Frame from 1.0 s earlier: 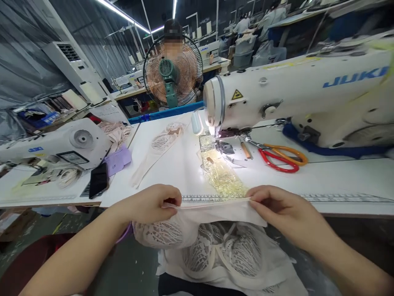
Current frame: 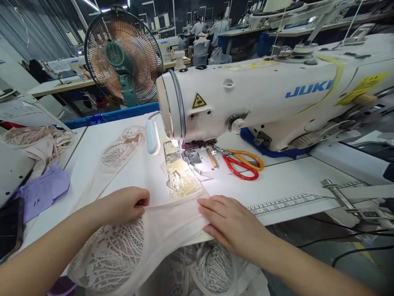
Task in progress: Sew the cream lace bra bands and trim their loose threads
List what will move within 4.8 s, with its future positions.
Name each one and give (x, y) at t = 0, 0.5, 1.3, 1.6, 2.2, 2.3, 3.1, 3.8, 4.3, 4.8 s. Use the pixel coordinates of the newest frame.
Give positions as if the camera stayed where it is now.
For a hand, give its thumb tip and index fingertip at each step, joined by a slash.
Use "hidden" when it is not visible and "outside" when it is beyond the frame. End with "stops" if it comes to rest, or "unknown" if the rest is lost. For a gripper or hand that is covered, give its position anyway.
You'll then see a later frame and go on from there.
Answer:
cream lace bra: (145, 238) (145, 246) (143, 259) (148, 276) outside hidden hidden hidden outside (118, 281)
left hand: (140, 210)/(141, 211) (142, 212)/(145, 209) (139, 217)/(137, 219) (136, 230)/(134, 234) (141, 286)/(136, 285) (141, 288)/(137, 294) outside outside (116, 260)/(108, 273) (102, 198)/(103, 184)
right hand: (206, 223)/(198, 213) (185, 198)/(181, 203) (208, 206)/(206, 208) (213, 214)/(210, 212) (159, 274)/(155, 277) (162, 280)/(152, 281) outside (225, 273)/(222, 267) (212, 235)/(206, 227) (207, 208)/(204, 212)

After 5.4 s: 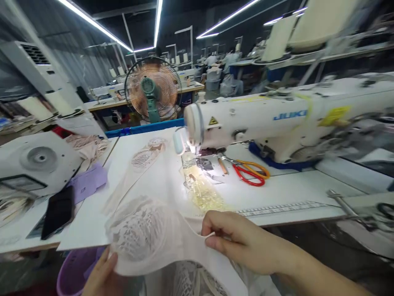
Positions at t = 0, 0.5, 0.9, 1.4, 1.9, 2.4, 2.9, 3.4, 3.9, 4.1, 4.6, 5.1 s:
cream lace bra: (163, 238) (168, 186) (166, 176) (171, 184) (171, 184) (171, 184) (171, 184) (177, 198) (174, 194) (172, 195) (156, 192) (146, 187)
red and orange handled scissors: (246, 170) (246, 170) (245, 167) (243, 157) (239, 156) stops
small flat metal blade: hidden hidden hidden hidden (263, 172) (265, 173) (266, 172) (231, 215) (215, 213) (223, 220) (208, 210) (177, 190)
left hand: (118, 242)/(124, 227) (137, 178)/(137, 178) (182, 192)/(179, 200) (198, 175)/(199, 178) (196, 182)/(199, 186) (203, 173)/(203, 177) (225, 258)/(225, 253) (225, 266)/(223, 267) outside (189, 229)/(194, 231) (181, 216)/(181, 197) (173, 219)/(174, 194)
right hand: (209, 239)/(211, 242) (215, 215)/(219, 219) (249, 171)/(250, 173) (240, 160)/(248, 158) (262, 167)/(259, 169) (263, 172)/(260, 172) (265, 171)/(265, 171) (227, 211)/(236, 220) (212, 209)/(221, 219) (218, 213)/(230, 224) (206, 207)/(216, 215) (182, 193)/(181, 198)

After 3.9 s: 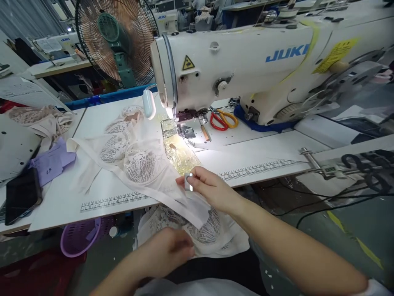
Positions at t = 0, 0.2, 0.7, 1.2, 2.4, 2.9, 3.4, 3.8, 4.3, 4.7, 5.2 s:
cream lace bra: (142, 168) (138, 170) (128, 168) (115, 164) (108, 165) (109, 166) (109, 165) (112, 165) (113, 167) stops
small flat metal blade: (188, 182) (196, 187) (182, 179) (153, 164) (156, 164) (155, 166) (162, 169) (159, 169) (171, 174) (161, 172) (173, 179)
left hand: (198, 254)/(198, 260) (160, 200)/(167, 201) (158, 188)/(158, 170) (150, 191)/(151, 168) (151, 186)/(153, 168) (149, 188)/(153, 171) (149, 186)/(154, 170) (150, 187)/(154, 171) (148, 184)/(152, 172) (151, 199)/(158, 177) (151, 196)/(158, 177)
right hand: (186, 178)/(195, 186) (191, 181)/(203, 190) (180, 177)/(189, 183) (157, 166)/(157, 171) (161, 166)/(160, 171) (160, 169)/(159, 173) (170, 173)/(165, 175) (166, 173)/(162, 176) (177, 179)/(173, 181) (167, 174)/(165, 177) (182, 188)/(176, 190)

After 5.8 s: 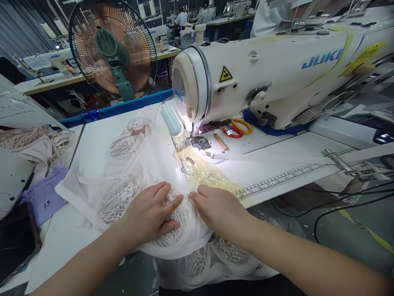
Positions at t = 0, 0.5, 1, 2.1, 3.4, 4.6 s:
small flat metal blade: (191, 197) (201, 198) (190, 198) (204, 205) (179, 193) (193, 195)
left hand: (179, 225)/(181, 198) (175, 212)/(174, 197) (191, 232)/(191, 205) (194, 231)/(195, 208) (186, 220)/(184, 198) (203, 228)/(199, 204)
right hand: (201, 203)/(197, 207) (209, 203)/(201, 202) (196, 202)/(191, 200) (218, 213)/(212, 218) (191, 198)/(189, 200) (201, 199)/(198, 201)

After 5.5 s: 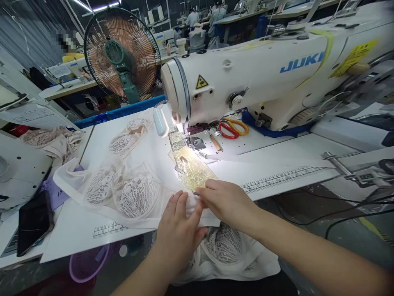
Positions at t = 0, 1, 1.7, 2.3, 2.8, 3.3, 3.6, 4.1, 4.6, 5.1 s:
cream lace bra: (130, 194) (134, 193) (134, 193) (137, 191) (142, 189) (146, 187) (158, 190) (155, 184) stops
small flat metal blade: (196, 193) (208, 195) (225, 195) hidden hidden hidden hidden hidden (203, 174) (196, 184)
left hand: (204, 225)/(201, 202) (219, 226)/(213, 201) (211, 223)/(216, 203) (208, 220)/(214, 201) unknown
right hand: (204, 198)/(199, 198) (213, 198)/(207, 198) (232, 199)/(225, 200) (238, 196)/(225, 193) (212, 198)/(209, 200) unknown

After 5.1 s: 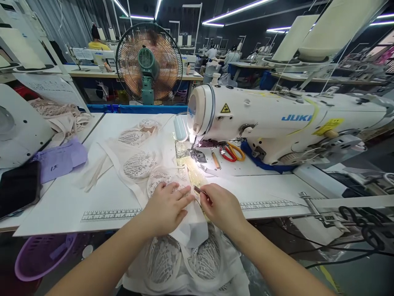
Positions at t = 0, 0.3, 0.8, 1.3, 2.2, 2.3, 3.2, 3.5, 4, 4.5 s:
cream lace bra: (155, 181) (156, 183) (156, 184) (155, 186) (154, 180) (157, 178) (166, 173) (162, 177) (163, 175) (166, 173)
small flat metal blade: (198, 189) (197, 192) hidden hidden hidden hidden (255, 174) (246, 167) stops
left hand: (186, 209)/(195, 197) (191, 215)/(196, 199) (194, 217)/(196, 200) (194, 218)/(196, 201) (188, 212)/(194, 195) (187, 210)/(195, 195) (198, 192)/(201, 183) (188, 181)/(192, 169) (193, 180)/(192, 167) (196, 176)/(194, 163)
right hand: (203, 193)/(202, 201) (203, 196)/(201, 202) (204, 200)/(201, 206) (201, 198)/(201, 204) (200, 196)/(200, 198) (220, 179)/(216, 179) (252, 173)/(244, 165) (226, 184)/(223, 178) (204, 194)/(196, 191) (210, 184)/(200, 185)

